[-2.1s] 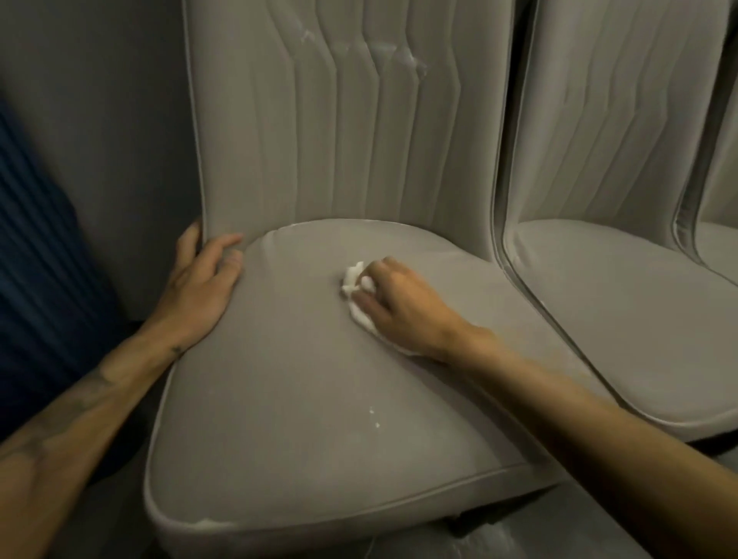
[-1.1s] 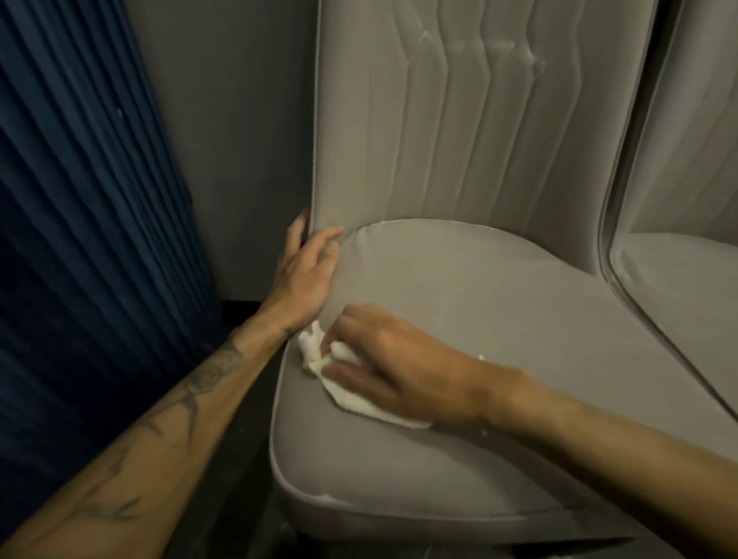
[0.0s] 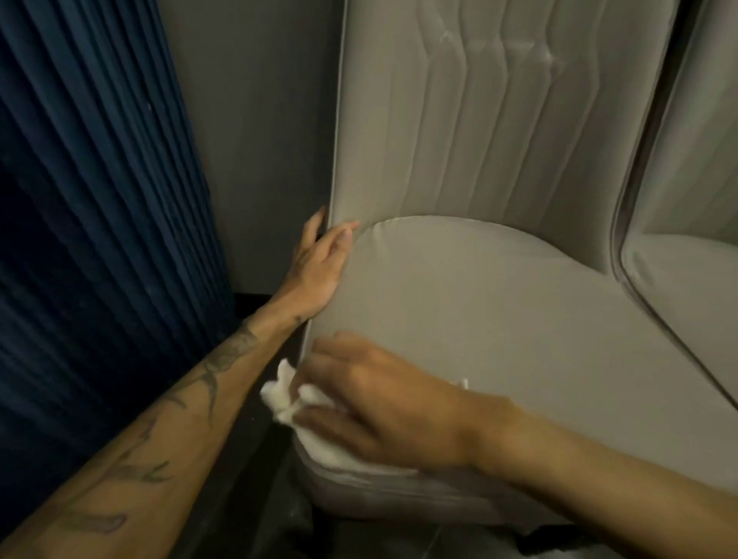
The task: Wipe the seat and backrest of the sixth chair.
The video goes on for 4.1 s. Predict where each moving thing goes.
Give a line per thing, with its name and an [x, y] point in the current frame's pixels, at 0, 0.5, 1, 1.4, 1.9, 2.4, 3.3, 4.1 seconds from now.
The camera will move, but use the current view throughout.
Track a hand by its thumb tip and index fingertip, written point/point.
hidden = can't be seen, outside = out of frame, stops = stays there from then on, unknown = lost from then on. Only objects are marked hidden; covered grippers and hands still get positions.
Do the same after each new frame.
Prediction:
white cleaning cloth: [307, 413] [412, 390] [488, 383] [648, 354] [640, 379] [622, 414] [358, 312] [307, 334]
left hand: [347, 230]/[356, 226] [345, 234]/[353, 225] [347, 235]/[352, 227] [349, 237]/[354, 227] [359, 231]/[354, 218] [353, 234]/[353, 228] [346, 232]/[356, 225] [314, 206]/[351, 226]
right hand: [304, 397]/[316, 389] [406, 375]/[414, 371] [483, 367]/[496, 369] [638, 352]/[646, 355] [630, 379]/[640, 383] [614, 411]/[618, 410] [355, 296]/[368, 298] [298, 325]/[313, 328]

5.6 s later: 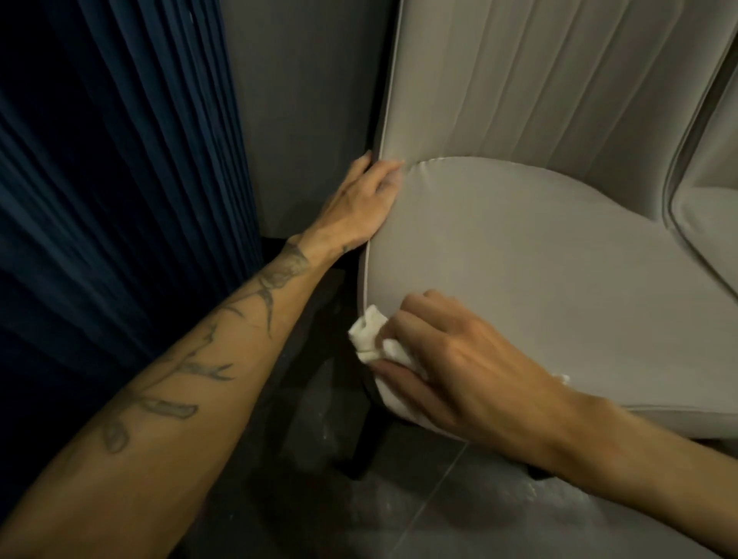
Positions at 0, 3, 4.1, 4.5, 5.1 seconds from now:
white cleaning cloth: [390, 357] [645, 233] [542, 185] [520, 162] [528, 174]
left hand: [396, 174]/[401, 162] [395, 178]/[393, 159] [414, 163]/[412, 152] [421, 156]/[409, 159] [413, 168]/[406, 161]
right hand: [375, 355]/[393, 352] [658, 206]/[656, 214] [548, 161]/[542, 156] [517, 152]/[502, 151] [540, 155]/[540, 165]

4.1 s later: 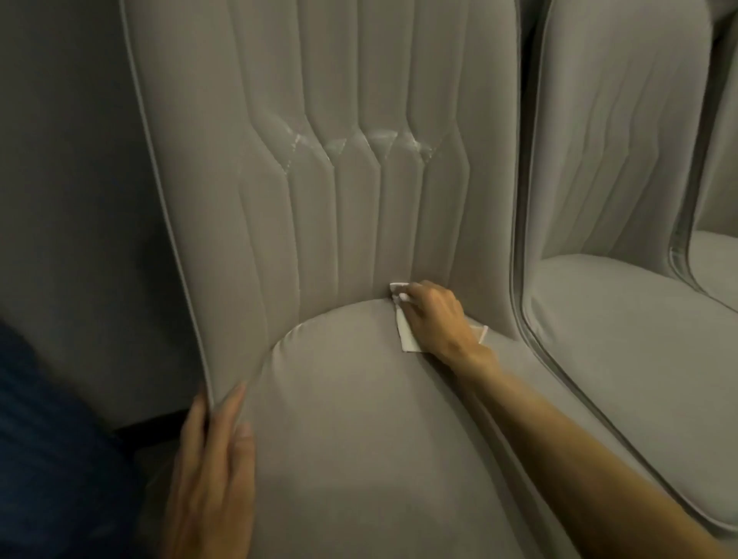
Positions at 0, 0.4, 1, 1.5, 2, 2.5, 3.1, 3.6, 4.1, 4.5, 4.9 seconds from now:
white cleaning cloth: [408, 323] [380, 311] [392, 314] [349, 330] [297, 350] [298, 375] [281, 411] [285, 413] [252, 467] [240, 520] [350, 236]
left hand: [245, 420]/[247, 381] [247, 423]/[247, 384] [246, 427]/[244, 385] [242, 426]/[246, 383] [245, 431]/[246, 382] [242, 437]/[240, 383] [237, 433]/[238, 381] [223, 434]/[227, 383] [193, 406]/[229, 392] [209, 398]/[227, 390] [208, 181]/[146, 118]
right hand: [405, 301]/[400, 291] [373, 303]/[359, 300] [397, 295]/[400, 300] [342, 303]/[345, 308] [292, 328]/[295, 332] [280, 346]/[284, 353] [252, 390]/[257, 397] [268, 376]/[278, 387] [233, 420]/[244, 423] [190, 488]/[197, 477] [361, 239]/[362, 240]

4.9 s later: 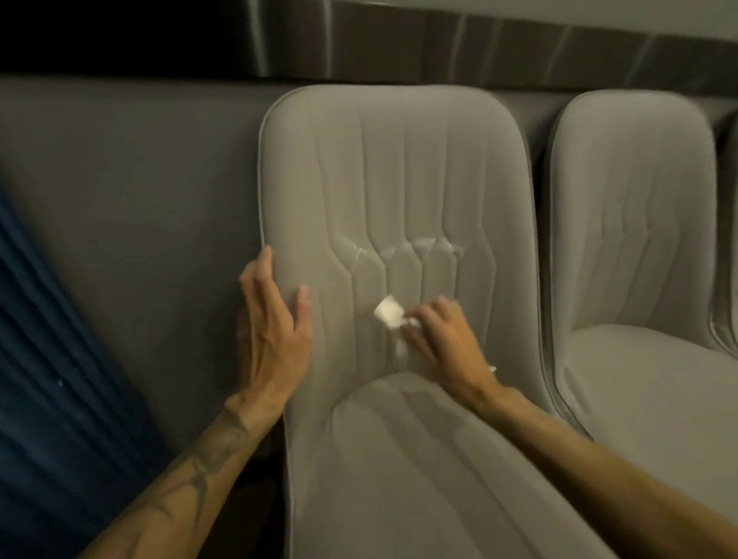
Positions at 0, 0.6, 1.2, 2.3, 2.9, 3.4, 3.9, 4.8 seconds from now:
white cleaning cloth: [399, 323] [465, 201] [483, 216] [461, 331] [450, 188] [443, 136] [428, 136] [418, 200]
left hand: [301, 289]/[266, 251] [290, 227]/[258, 192] stops
right hand: [408, 326]/[408, 325] [464, 195]/[470, 182] [482, 207]/[492, 199] [460, 337]/[457, 323] [453, 165]/[465, 164] [446, 107]/[460, 113] [435, 108]/[448, 113] [422, 183]/[433, 179]

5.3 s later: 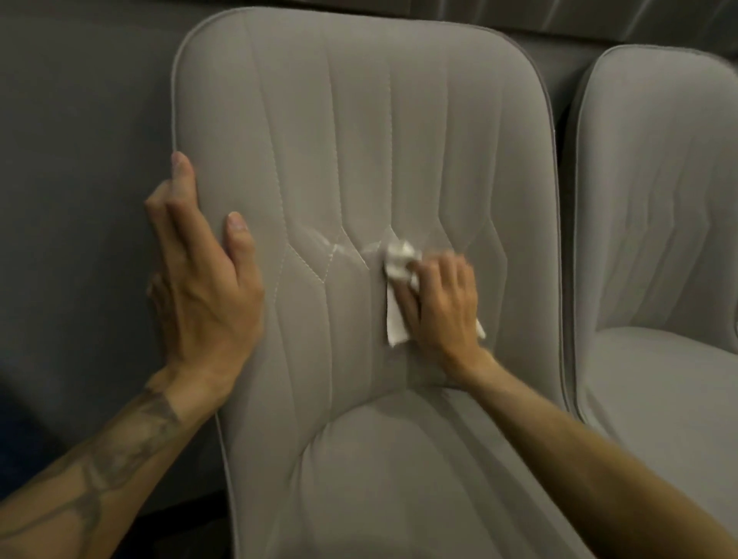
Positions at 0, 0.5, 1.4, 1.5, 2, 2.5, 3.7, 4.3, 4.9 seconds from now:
white cleaning cloth: [400, 293] [393, 351] [370, 182] [363, 275] [354, 225] [351, 161] [351, 320] [319, 246] [306, 230]
right hand: [400, 272]/[415, 271] [395, 336]/[401, 329] [375, 151]/[393, 155] [363, 267]/[376, 258] [352, 195]/[370, 192] [351, 120]/[373, 123] [348, 305]/[360, 301] [318, 218]/[333, 211] [304, 190]/[323, 187]

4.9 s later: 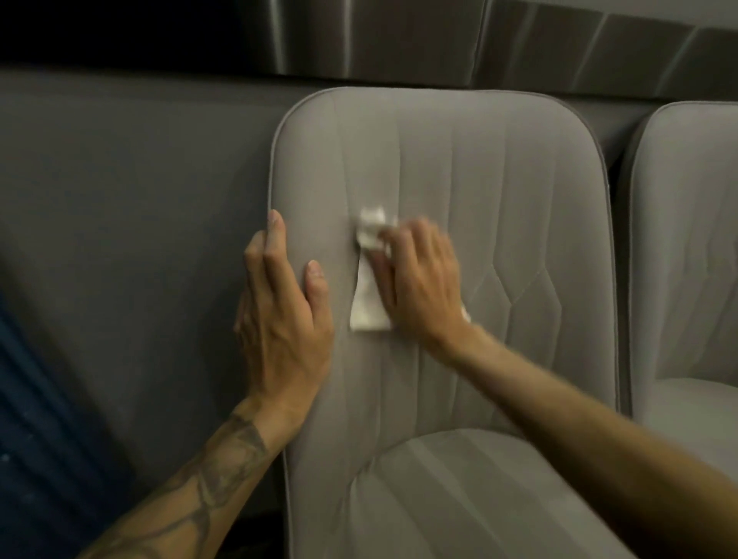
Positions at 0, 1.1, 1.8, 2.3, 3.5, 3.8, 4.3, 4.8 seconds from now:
white cleaning cloth: [370, 274] [363, 243] [358, 465] [318, 206] [288, 327] [293, 400] [434, 506] [436, 458]
left hand: [306, 263]/[268, 218] [301, 260]/[267, 216] [302, 260]/[270, 215] [270, 261]/[262, 213] [275, 442]/[267, 369] [268, 453]/[271, 385] [296, 517]/[272, 446] [299, 514]/[270, 450]
right hand: [372, 239]/[386, 235] [380, 214]/[389, 218] [357, 442]/[367, 440] [326, 172]/[340, 174] [284, 303]/[303, 292] [294, 371]/[310, 362] [436, 486]/[436, 480] [442, 433]/[444, 432]

